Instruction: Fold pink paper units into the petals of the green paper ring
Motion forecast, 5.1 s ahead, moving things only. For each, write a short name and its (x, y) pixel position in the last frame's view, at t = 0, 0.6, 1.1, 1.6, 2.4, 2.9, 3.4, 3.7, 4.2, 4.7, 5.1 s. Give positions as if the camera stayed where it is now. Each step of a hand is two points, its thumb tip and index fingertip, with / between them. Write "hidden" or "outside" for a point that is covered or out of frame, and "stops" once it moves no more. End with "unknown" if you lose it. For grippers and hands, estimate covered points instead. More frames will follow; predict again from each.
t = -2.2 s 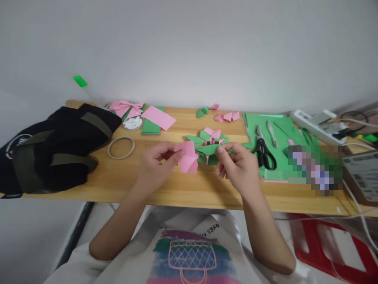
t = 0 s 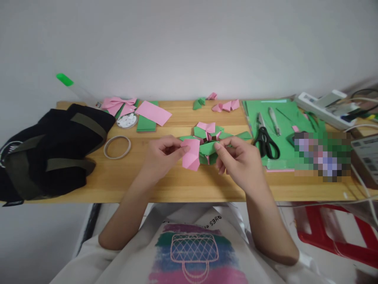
green paper ring with petals: (210, 144) (211, 144) (212, 144) (212, 145) (212, 144) (212, 144) (212, 144) (212, 144) (212, 144) (213, 133) (207, 114)
folded pink paper unit: (191, 154) (193, 155) (192, 153) (188, 152) (195, 144) (193, 145) (194, 145) (196, 145) (192, 140) (185, 105) (186, 72)
left hand: (190, 147)/(186, 150) (192, 148)/(189, 150) (195, 148)/(190, 148) (184, 151)/(187, 151) (192, 147)/(190, 154) (194, 148)/(189, 152) (194, 146)/(186, 156) (195, 144)/(187, 154) (191, 142)/(185, 150) (190, 113)/(184, 119) (189, 77)/(182, 81)
right hand: (213, 142)/(217, 152) (214, 144)/(218, 154) (217, 145)/(220, 153) (215, 149)/(219, 155) (217, 148)/(221, 155) (216, 148)/(220, 155) (215, 150)/(218, 156) (214, 150)/(218, 155) (219, 147)/(219, 154) (217, 133)/(217, 135) (214, 114)/(214, 118)

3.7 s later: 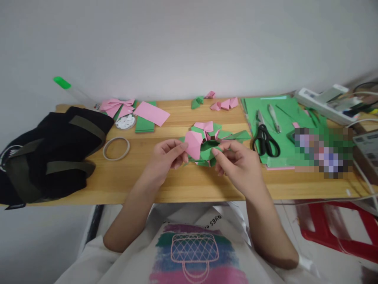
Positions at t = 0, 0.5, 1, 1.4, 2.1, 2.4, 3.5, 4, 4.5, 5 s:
green paper ring with petals: (210, 144) (210, 143) (211, 136) (205, 124) (206, 127) (205, 126) (207, 126) (209, 133) (208, 136) (208, 138)
folded pink paper unit: (193, 144) (189, 140) (181, 106) (182, 76) (182, 88) (179, 81) (185, 124) (185, 125) (165, 127) (164, 142)
left hand: (192, 144)/(185, 154) (188, 142)/(183, 150) (186, 113)/(181, 119) (184, 76)/(178, 81) (187, 86)/(176, 89) (190, 91)/(180, 91) (184, 124)/(185, 122) (188, 122)/(185, 124) (168, 127)/(165, 124) (165, 138)/(168, 137)
right hand: (212, 150)/(217, 155) (216, 146)/(218, 154) (215, 132)/(215, 134) (211, 113)/(211, 117) (215, 118)/(216, 126) (214, 119)/(214, 126) (202, 118)/(202, 120) (198, 123)/(206, 128) (221, 135)/(218, 145) (230, 131)/(230, 141)

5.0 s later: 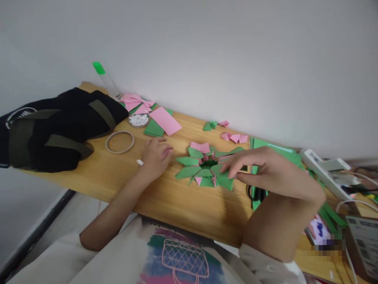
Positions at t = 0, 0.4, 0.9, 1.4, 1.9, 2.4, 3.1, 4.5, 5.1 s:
green paper ring with petals: (209, 165) (199, 186) (198, 183) (199, 191) (202, 194) (206, 194) (205, 189) (205, 189) (203, 184)
folded pink paper unit: (166, 151) (164, 158) (162, 168) stops
left hand: (169, 150)/(172, 149) (171, 161)/(175, 160) (167, 197)/(180, 193) (176, 209)/(183, 208) (191, 215)/(194, 211) (197, 216)/(201, 207) (193, 220)/(197, 216) (187, 217)/(203, 218) (197, 214)/(199, 214)
right hand: (234, 173)/(231, 183) (271, 179)/(257, 170) (179, 226)/(182, 204) (208, 227)/(199, 223) (209, 238)/(203, 227) (211, 228)/(206, 222) (217, 218)/(219, 203) (209, 218)/(214, 209) (206, 212)/(203, 206)

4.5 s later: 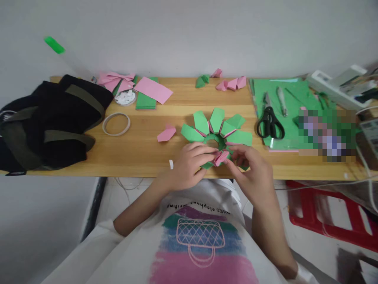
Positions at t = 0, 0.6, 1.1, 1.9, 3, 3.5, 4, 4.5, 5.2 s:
green paper ring with petals: (214, 141) (211, 137) (211, 130) (213, 126) (212, 127) (212, 128) (211, 128) (210, 126) (208, 124)
left hand: (204, 165)/(219, 161) (213, 158)/(215, 159) (210, 151)/(213, 152) (208, 148)/(214, 146) (208, 149)/(215, 141) (206, 150)/(215, 129) (210, 144)/(212, 139) (207, 138)/(215, 129) (183, 148)/(186, 133)
right hand: (225, 158)/(228, 150) (221, 155)/(216, 152) (265, 137)/(258, 130) (311, 136)/(323, 134) (214, 147)/(215, 141) (214, 145)/(217, 151) (218, 147)/(218, 153) (212, 145)/(217, 143) (212, 140)/(214, 135)

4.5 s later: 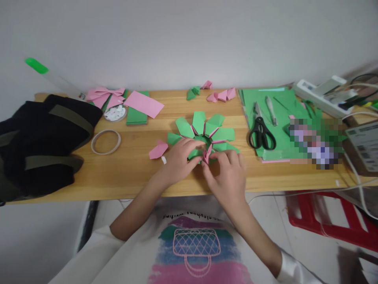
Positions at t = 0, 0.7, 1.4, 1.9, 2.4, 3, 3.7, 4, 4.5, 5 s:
left hand: (199, 154)/(206, 145) (176, 164)/(178, 150) (189, 163)/(187, 161) (191, 157)/(190, 157) (188, 157)/(197, 154) (186, 162)/(196, 161) (191, 168)/(194, 159) (194, 160)/(199, 157) stops
right hand: (204, 161)/(210, 159) (204, 156)/(206, 150) (205, 157)/(205, 153) (205, 156)/(205, 151) (203, 157)/(205, 147) (205, 157)/(207, 142) (206, 155)/(201, 152) (206, 152)/(201, 152) (201, 160)/(192, 144) (203, 161)/(192, 148)

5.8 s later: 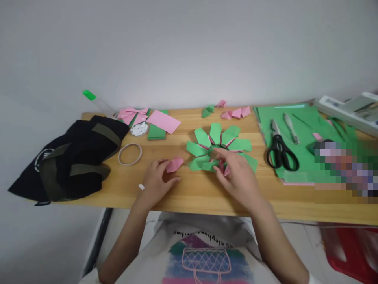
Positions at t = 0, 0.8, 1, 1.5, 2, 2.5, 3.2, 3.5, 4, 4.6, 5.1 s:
green paper ring with petals: (219, 151) (220, 159) (220, 159) (220, 158) (220, 158) (220, 158) (222, 154) (223, 153) stops
folded pink paper unit: (174, 165) (174, 162) (168, 163) (179, 162) (196, 168) (211, 177) (197, 168) (201, 167) (203, 166) (205, 163) (205, 161)
left hand: (176, 173)/(172, 161) (170, 173)/(172, 172) (168, 171)/(170, 172) (175, 174)/(177, 172) (188, 165)/(183, 161) (208, 178)/(204, 172) (203, 167)/(197, 165) (206, 167)/(199, 168) (208, 168)/(202, 157) (210, 162)/(203, 152) (201, 162)/(206, 154)

